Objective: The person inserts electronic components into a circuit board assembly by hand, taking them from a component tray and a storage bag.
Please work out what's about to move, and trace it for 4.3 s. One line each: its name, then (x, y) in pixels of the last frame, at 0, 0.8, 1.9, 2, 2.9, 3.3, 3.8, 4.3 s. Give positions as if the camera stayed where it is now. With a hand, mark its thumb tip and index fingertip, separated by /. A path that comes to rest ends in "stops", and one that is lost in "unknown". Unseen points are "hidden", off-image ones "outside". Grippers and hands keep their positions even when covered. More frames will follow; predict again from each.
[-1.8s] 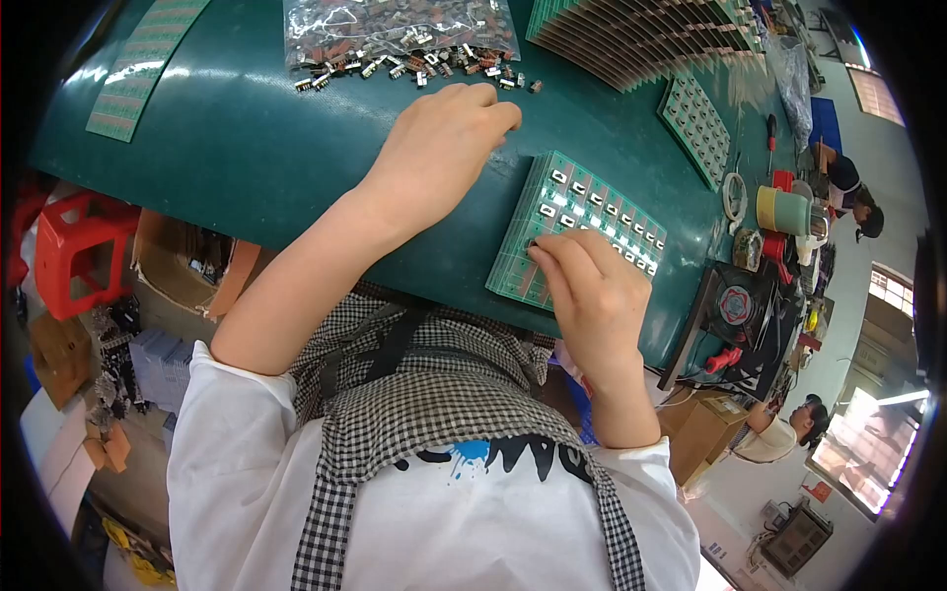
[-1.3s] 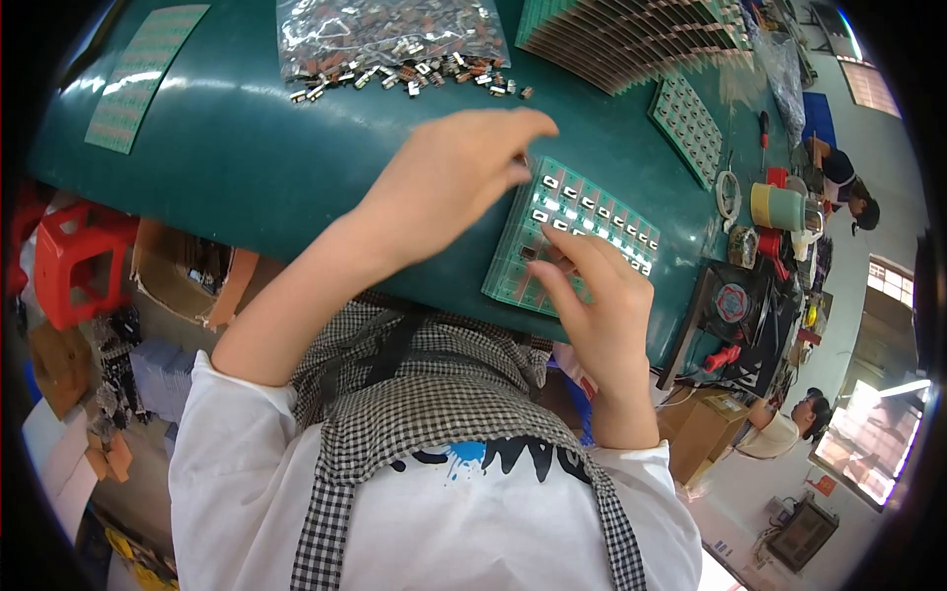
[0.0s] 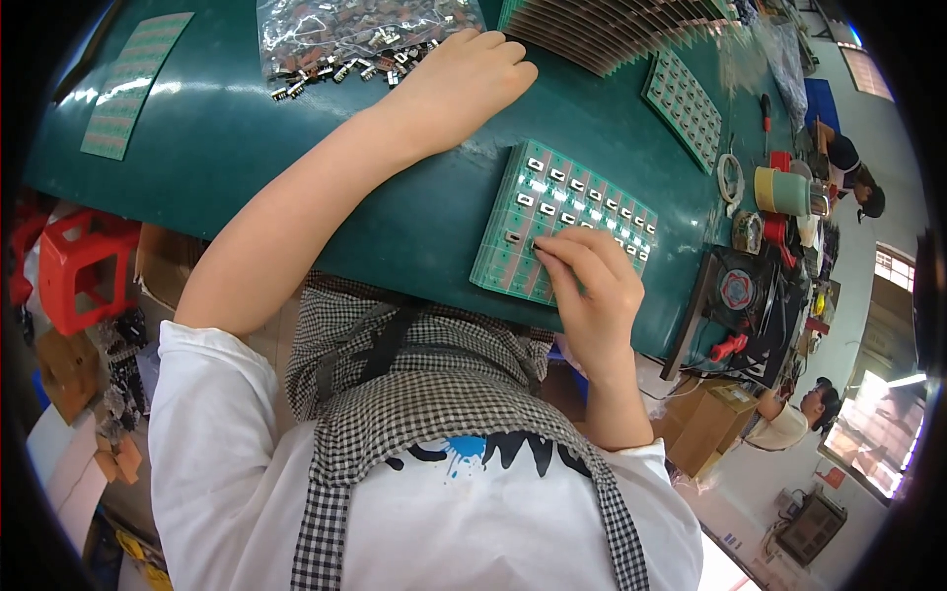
small slide switch: hidden hidden hidden hidden (565, 256) (605, 271) (576, 257) (572, 259)
left hand: (499, 89)/(506, 79) (529, 251)/(584, 184) (478, 85)/(490, 76) (480, 87)/(495, 76) (545, 253)/(607, 203) (536, 180)/(572, 139) (450, 93)/(471, 75) (562, 253)/(626, 222)
right hand: (546, 256)/(548, 242) (558, 257)/(556, 235) (555, 258)/(562, 248) (555, 258)/(565, 251) (579, 263)/(571, 240) (607, 278)/(606, 254) (580, 264)/(585, 239) (598, 265)/(604, 241)

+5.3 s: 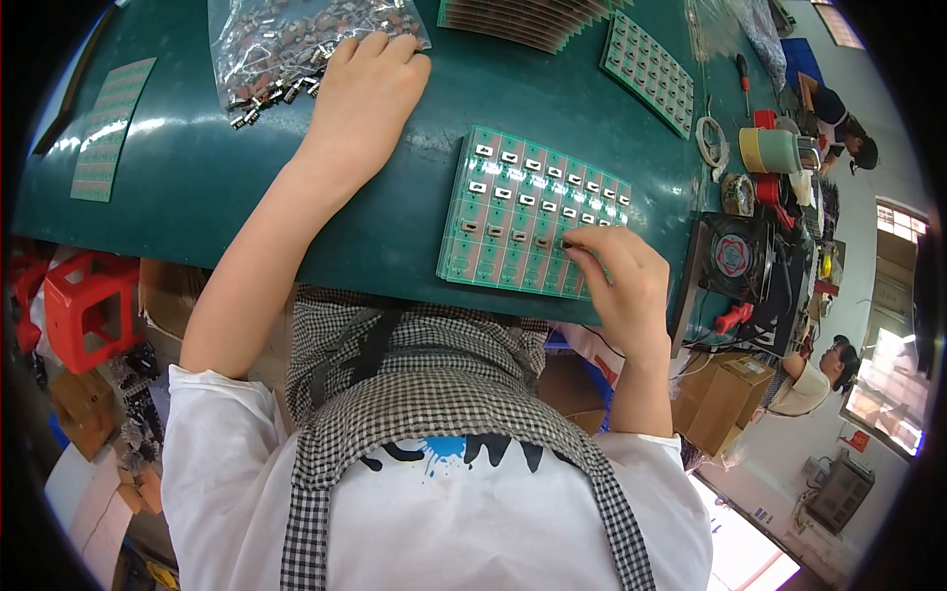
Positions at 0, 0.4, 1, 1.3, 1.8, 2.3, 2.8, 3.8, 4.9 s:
left hand: (393, 84)/(405, 74) (426, 91)/(446, 67) (538, 281)/(607, 249) (407, 86)/(415, 57) (391, 85)/(401, 72) (535, 264)/(607, 238) (545, 264)/(612, 235) (385, 95)/(390, 73) (386, 93)/(386, 78)
right hand: (576, 252)/(575, 237) (571, 251)/(567, 239) (562, 267)/(565, 242) (597, 253)/(592, 229) (591, 258)/(583, 237) (557, 271)/(559, 235) (566, 268)/(558, 241) (600, 264)/(600, 249) (598, 255)/(606, 254)

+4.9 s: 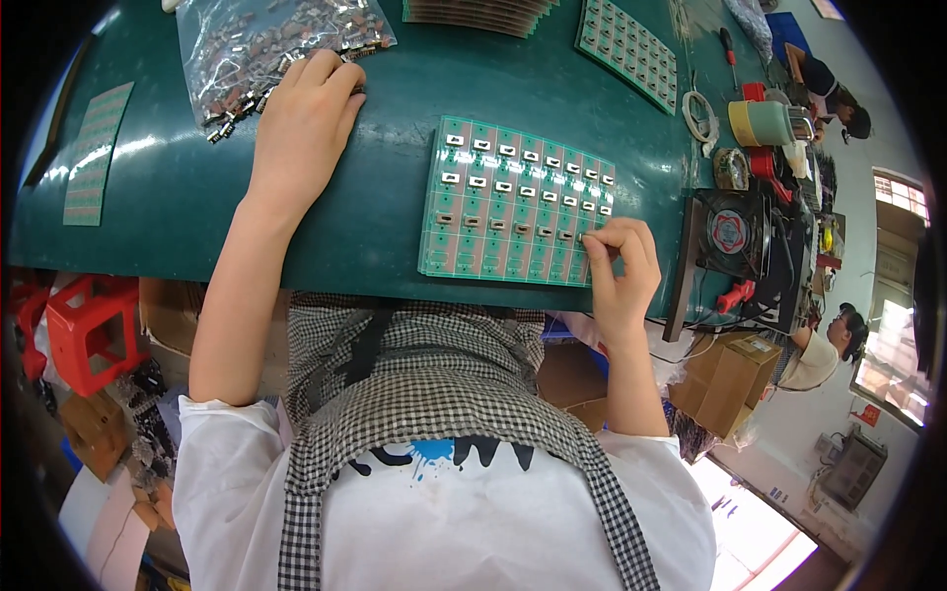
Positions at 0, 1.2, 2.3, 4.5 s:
small slide switch: hidden (510, 313) (596, 236) (599, 239)
left hand: (356, 95)/(355, 81) (494, 321)/(526, 276) (308, 120)/(307, 105) (355, 178)/(355, 160)
right hand: (586, 239)/(594, 237) (509, 330)/(509, 300) (602, 242)/(607, 231) (609, 250)/(606, 234)

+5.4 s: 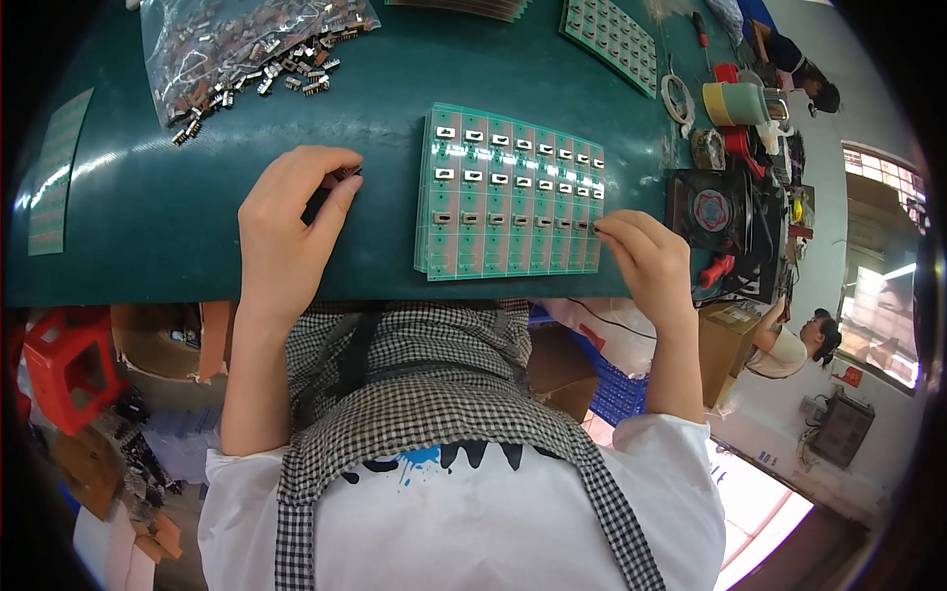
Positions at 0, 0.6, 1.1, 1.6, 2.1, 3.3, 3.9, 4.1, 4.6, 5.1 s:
green circuit board panel: (518, 195) (518, 195) (518, 195) (518, 195) (518, 195) (518, 195) (518, 195) (518, 195) (511, 170) (503, 177)
small slide switch: (354, 171) (355, 176) (354, 178) (354, 179) (425, 281) (445, 259) (433, 232) stops
small slide switch: hidden hidden hidden hidden hidden hidden hidden hidden (330, 174) (464, 314)
left hand: (348, 181)/(347, 162) (353, 186)/(351, 170) (354, 187)/(351, 171) (353, 186)/(351, 170) (431, 295)/(446, 234) (316, 94)/(314, 78) (321, 92)/(320, 70) (324, 127)/(313, 106) (323, 191)/(319, 160) (446, 322)/(443, 255)
right hand: (607, 237)/(605, 224) (611, 238)/(609, 222) (612, 235)/(610, 220) (611, 238)/(609, 223) (494, 289)/(487, 252) (477, 268)/(442, 235) (481, 281)/(487, 254) (477, 271)/(483, 244) (474, 253)/(475, 226) (467, 326)/(459, 279)

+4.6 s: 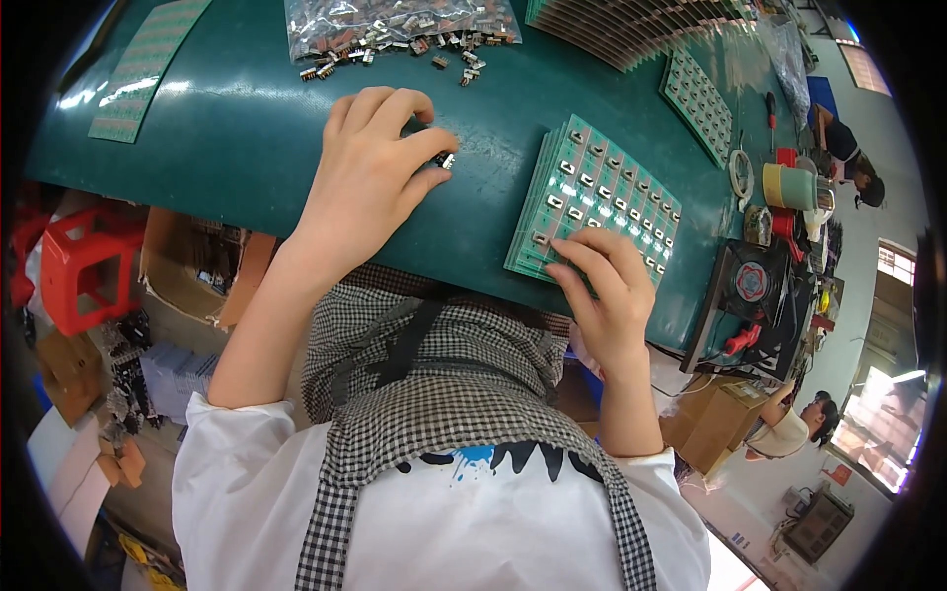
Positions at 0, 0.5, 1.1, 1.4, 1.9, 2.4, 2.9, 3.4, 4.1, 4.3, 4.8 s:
small slide switch: (447, 160) (550, 315) (560, 249) stops
small slide switch: hidden (437, 151) (434, 151) (436, 150) (520, 212) (594, 276) (580, 257) stops
small slide switch: hidden (397, 142) (397, 142) (397, 142) (397, 142) (397, 142) (404, 152) (485, 215) (601, 269) stops
small slide switch: hidden (422, 155) (422, 155) (422, 155) (422, 155) (422, 155) (422, 155) (422, 155) (422, 155) (418, 152) (553, 272)
left hand: (433, 173)/(440, 143) (528, 320)/(541, 259) (433, 160)/(433, 140) (437, 160)/(436, 142) (527, 287)/(566, 240) (495, 240)/(521, 196) (405, 164)/(412, 140) (467, 222)/(488, 186) (435, 168)/(433, 134) (413, 160)/(409, 139) (531, 274)/(555, 246)
right hand: (552, 269)/(563, 244) (542, 329)/(547, 285) (562, 259)/(568, 246) (562, 258)/(567, 244) (558, 284)/(565, 249) (590, 284)/(592, 265) (582, 268)/(588, 257) (586, 274)/(593, 251) (606, 280)/(610, 266) (603, 276)/(607, 260) (592, 288)/(600, 265)

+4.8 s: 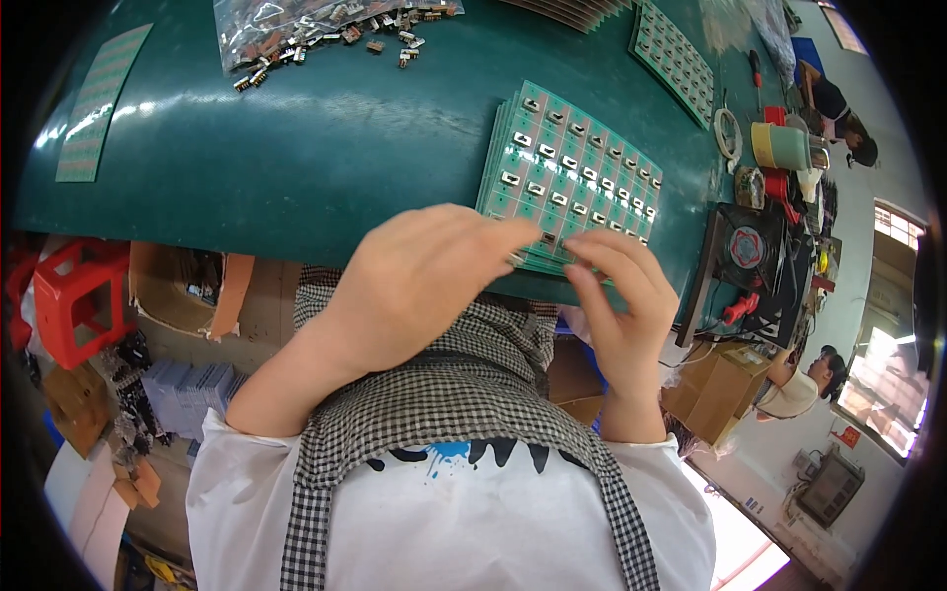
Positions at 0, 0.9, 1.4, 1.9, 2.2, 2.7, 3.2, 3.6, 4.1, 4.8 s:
small slide switch: (516, 257) (586, 252) stops
small slide switch: hidden hidden hidden hidden (405, 133) (532, 266) (591, 313) (599, 255) stops
left hand: (495, 261)/(517, 229) (409, 59)/(421, 38) (396, 65)/(392, 51) (389, 117)/(397, 103) (401, 137)/(408, 121) (514, 270)/(553, 238) (530, 300)/(575, 241) (381, 145)/(381, 129) (448, 190)/(468, 172) (542, 308)/(593, 270)
right hand: (569, 268)/(574, 243) (579, 260)/(595, 247) (572, 262)/(592, 254) (586, 259)/(594, 251) (587, 258)/(592, 250) (573, 278)/(580, 246) (592, 319)/(599, 299) (605, 265)/(612, 252) (607, 264)/(612, 253) (559, 312)/(566, 280)

